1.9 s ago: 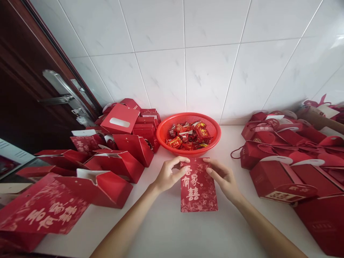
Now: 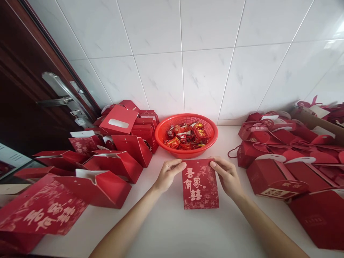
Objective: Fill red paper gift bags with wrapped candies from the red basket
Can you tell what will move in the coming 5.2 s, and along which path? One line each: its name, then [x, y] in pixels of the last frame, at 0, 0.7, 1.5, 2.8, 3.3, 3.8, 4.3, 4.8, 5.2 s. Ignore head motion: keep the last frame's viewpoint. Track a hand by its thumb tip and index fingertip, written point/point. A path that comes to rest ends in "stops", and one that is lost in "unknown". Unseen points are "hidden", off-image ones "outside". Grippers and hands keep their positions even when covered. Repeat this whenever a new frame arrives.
red floral gift bag with Chinese characters: [200, 184] [204, 175] [201, 178] [198, 178] [197, 180] [198, 184] [201, 182] [198, 182] [200, 186]
left hand: [186, 164]/[184, 172] [198, 179]/[200, 166] [190, 166]/[192, 169] [185, 163]/[188, 159] [185, 161]/[185, 167] [185, 162]/[182, 169] [188, 167]/[190, 164] [187, 162]/[184, 169] [186, 163]/[187, 165]
right hand: [211, 163]/[208, 162] [216, 158]/[212, 155] [213, 161]/[207, 158] [212, 163]/[208, 163] [211, 163]/[212, 168] [212, 163]/[212, 169] [212, 161]/[212, 165] [211, 162]/[208, 158] [211, 163]/[210, 167]

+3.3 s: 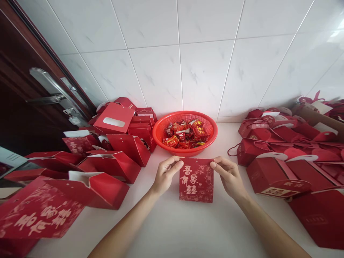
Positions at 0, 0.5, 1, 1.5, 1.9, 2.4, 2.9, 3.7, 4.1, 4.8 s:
red floral gift bag with Chinese characters: [196, 180] [196, 185] [200, 183] [197, 182] [199, 187] [200, 187] [198, 189] outside outside hidden
left hand: [184, 161]/[184, 166] [183, 162]/[181, 169] [186, 167]/[188, 163] [185, 162]/[182, 169] [185, 163]/[185, 165] [185, 163]/[186, 164] [185, 164]/[185, 166] [199, 176]/[198, 182] [199, 177]/[197, 183] [202, 182]/[199, 186]
right hand: [211, 163]/[211, 168] [212, 163]/[212, 168] [212, 161]/[211, 165] [211, 162]/[207, 158] [211, 163]/[210, 167] [210, 162]/[210, 165] [210, 165]/[209, 171] outside outside unknown

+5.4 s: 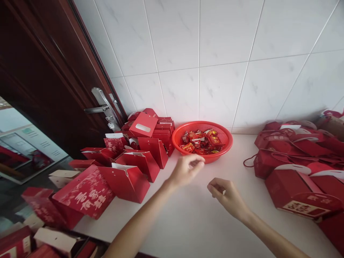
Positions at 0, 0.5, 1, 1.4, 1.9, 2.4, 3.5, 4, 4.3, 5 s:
plain red gift bag with oval window: [144, 125] [145, 121] [146, 117] [205, 113] [224, 177] [216, 179] [203, 185] stops
right hand: [208, 186]/[210, 195] [211, 187]/[212, 196] [214, 185]/[215, 194] [223, 175]/[219, 177] [243, 174]/[237, 169] [237, 170]/[232, 173] [223, 174]/[219, 176] [217, 138]/[214, 138] [211, 133]/[209, 135] [212, 133]/[210, 135]

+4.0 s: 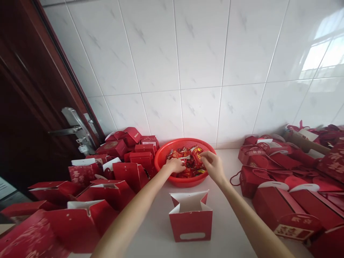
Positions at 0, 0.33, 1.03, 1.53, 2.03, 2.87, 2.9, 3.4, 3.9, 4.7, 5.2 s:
bunch of red wrapped candies: [197, 156] [196, 157] [196, 156] [197, 157] [197, 156] [198, 156] [198, 156] [197, 155] [196, 149] stops
left hand: [185, 168]/[180, 170] [184, 177]/[180, 170] [185, 176]/[181, 175] [185, 162]/[188, 162] [190, 155]/[190, 158] [188, 164]/[187, 162] [188, 164]/[187, 162] [191, 165]/[189, 165] unknown
right hand: [202, 158]/[199, 158] [196, 152]/[194, 154] [197, 152]/[195, 154] [198, 151]/[196, 152] [200, 151]/[198, 149] [200, 152]/[198, 151] [200, 152]/[198, 151] [201, 151]/[197, 151] [198, 148]/[197, 147] [194, 149]/[198, 151] [195, 149]/[198, 152]

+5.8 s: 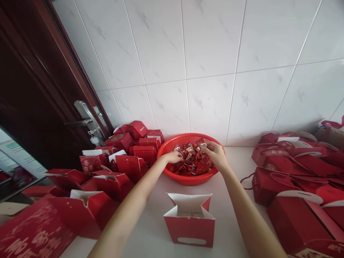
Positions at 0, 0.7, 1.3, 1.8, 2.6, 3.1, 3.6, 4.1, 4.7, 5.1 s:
left hand: [182, 161]/[183, 162] [189, 172]/[183, 170] [183, 177]/[184, 173] [186, 170]/[185, 167] [188, 147]/[188, 145] [187, 145]/[187, 142] [184, 147]/[187, 144] [187, 153]/[189, 153] [186, 150]/[187, 141] [190, 145]/[189, 136]

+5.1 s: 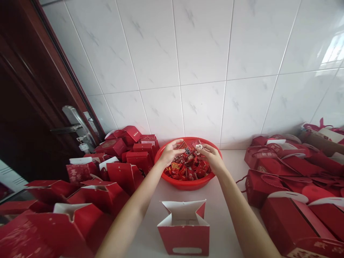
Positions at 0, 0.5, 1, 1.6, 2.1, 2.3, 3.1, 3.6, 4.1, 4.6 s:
left hand: [185, 150]/[183, 140] [192, 155]/[191, 148] [191, 159]/[191, 147] [184, 181]/[189, 172] [192, 165]/[191, 157] [191, 160]/[188, 149] [188, 153]/[183, 142] [190, 154]/[189, 150] [191, 158]/[191, 149] [191, 157]/[192, 150]

